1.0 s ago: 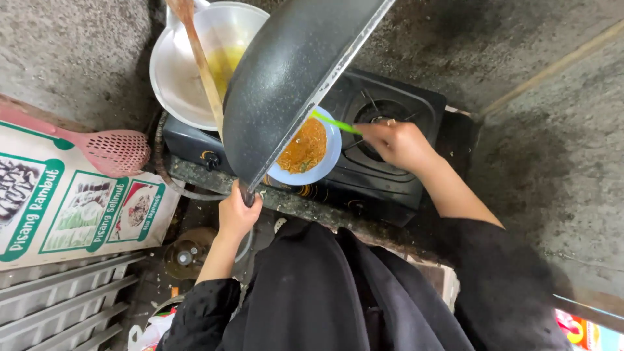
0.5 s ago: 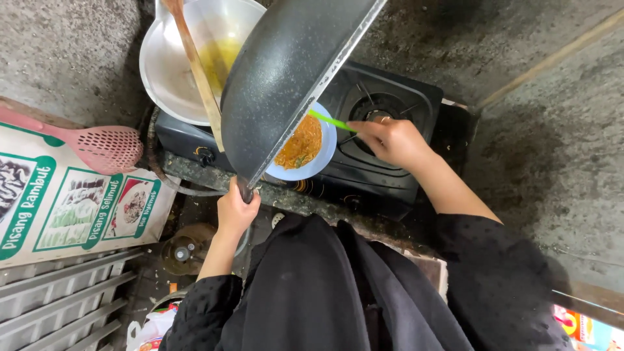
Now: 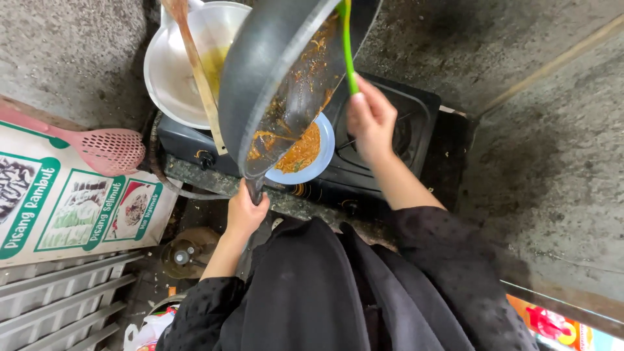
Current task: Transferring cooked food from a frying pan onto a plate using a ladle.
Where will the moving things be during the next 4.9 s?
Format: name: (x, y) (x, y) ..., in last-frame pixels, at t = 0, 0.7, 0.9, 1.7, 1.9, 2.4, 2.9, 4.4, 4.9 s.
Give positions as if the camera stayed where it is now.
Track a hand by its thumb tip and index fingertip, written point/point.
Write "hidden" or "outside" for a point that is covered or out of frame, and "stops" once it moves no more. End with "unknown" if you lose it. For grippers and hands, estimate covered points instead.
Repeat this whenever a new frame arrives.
black frying pan: (288, 73) (273, 72) (282, 75) (282, 75) (269, 71) (274, 73) (291, 86) (291, 82) (280, 80)
green plastic ladle: (348, 49) (299, 110) (309, 88) (345, 29) (315, 101) (325, 100) (312, 117) (311, 125) (308, 150)
left hand: (265, 195)/(252, 181) (265, 193)/(252, 178) (268, 196)/(253, 181) (270, 195)/(255, 180) (269, 193)/(253, 179) (265, 194)/(253, 180) (269, 198)/(257, 184) (244, 188)/(235, 176) (237, 188)/(228, 173)
right hand: (353, 103)/(350, 87) (332, 136)/(325, 128) (337, 124)/(331, 112) (363, 82)/(360, 63) (342, 124)/(337, 113) (345, 133)/(342, 126) (345, 143)/(336, 134) (343, 153)/(331, 142) (333, 183)/(326, 170)

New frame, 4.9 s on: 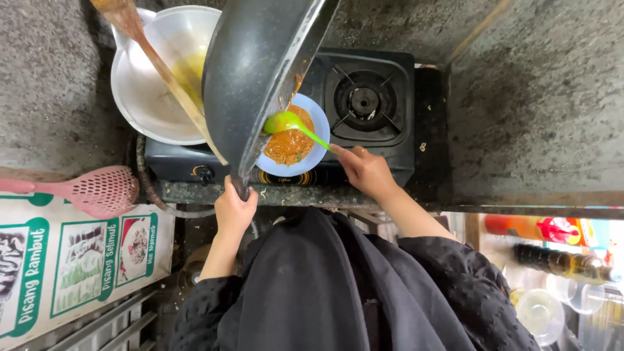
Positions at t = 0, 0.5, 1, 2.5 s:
black frying pan: (261, 73) (269, 55) (377, 30) (370, 65)
green plastic ladle: (310, 135) (383, 117) (426, 99) (389, 111)
left hand: (249, 191)/(235, 179) (275, 174)/(260, 156) (364, 155)/(358, 148) (394, 165)/(389, 165)
right hand: (343, 160)/(333, 149) (396, 153)/(392, 146) (432, 149)/(440, 132) (405, 153)/(400, 136)

